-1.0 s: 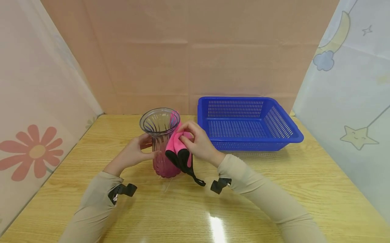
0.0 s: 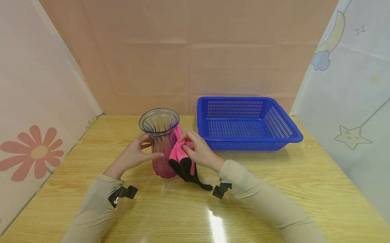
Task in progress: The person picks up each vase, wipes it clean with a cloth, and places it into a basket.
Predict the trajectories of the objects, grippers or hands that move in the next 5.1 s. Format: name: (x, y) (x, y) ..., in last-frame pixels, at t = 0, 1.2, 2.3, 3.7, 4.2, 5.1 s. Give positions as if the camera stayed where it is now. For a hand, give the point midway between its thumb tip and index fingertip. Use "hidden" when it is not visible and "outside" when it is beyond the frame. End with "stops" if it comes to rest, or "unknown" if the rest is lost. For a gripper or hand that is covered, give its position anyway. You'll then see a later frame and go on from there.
pink cloth with black trim: (182, 156) (180, 153) (181, 136) (179, 145) (179, 148) (181, 155)
right hand: (183, 146) (182, 143) (188, 124) (181, 135) (180, 139) (183, 144)

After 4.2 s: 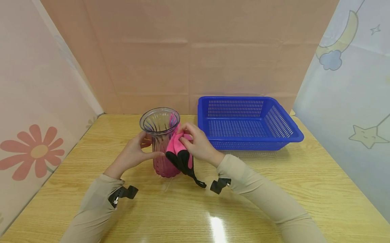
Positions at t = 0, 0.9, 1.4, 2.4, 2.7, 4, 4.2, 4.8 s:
pink cloth with black trim: (180, 148) (182, 154) (184, 156) (181, 152) (181, 149) (183, 136) (182, 138) (181, 145)
right hand: (181, 138) (184, 144) (185, 146) (184, 141) (183, 138) (189, 123) (188, 126) (183, 134)

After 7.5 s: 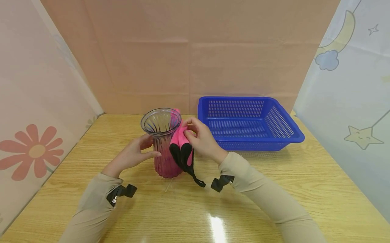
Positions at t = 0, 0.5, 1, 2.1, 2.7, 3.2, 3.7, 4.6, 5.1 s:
pink cloth with black trim: (182, 143) (184, 134) (182, 140) (183, 153) (185, 156) (186, 157) (183, 152) (184, 139) (186, 136)
right hand: (186, 130) (192, 122) (187, 129) (186, 142) (187, 145) (187, 146) (186, 141) (190, 127) (191, 123)

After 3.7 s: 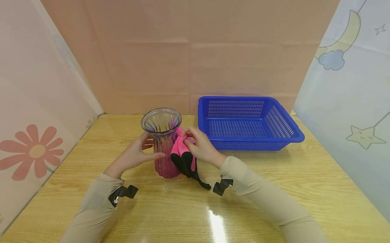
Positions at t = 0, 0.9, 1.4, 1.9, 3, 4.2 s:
pink cloth with black trim: (183, 152) (183, 139) (185, 135) (182, 144) (183, 154) (188, 162)
right hand: (185, 141) (189, 127) (191, 123) (186, 131) (185, 143) (188, 151)

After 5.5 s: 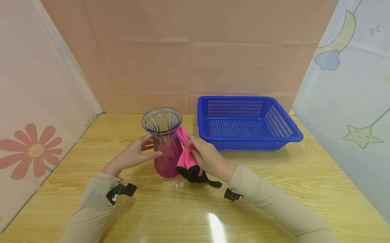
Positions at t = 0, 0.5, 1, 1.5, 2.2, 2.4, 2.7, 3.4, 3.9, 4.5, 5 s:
pink cloth with black trim: (190, 159) (196, 162) (214, 166) (232, 169) (253, 174) (249, 175) (243, 176) (241, 177) stops
right hand: (191, 148) (198, 147) (215, 151) (234, 154) (258, 160) (252, 168) (238, 173) (227, 176) (225, 181) (223, 177) (235, 156)

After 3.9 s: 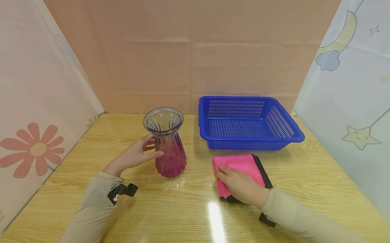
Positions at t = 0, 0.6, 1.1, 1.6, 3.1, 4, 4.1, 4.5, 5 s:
left hand: (164, 143) (164, 143) (166, 145) (166, 146) (170, 151) (166, 152) (166, 152) (166, 151) (164, 146)
right hand: (226, 181) (225, 177) (237, 156) (261, 140) (266, 141) stops

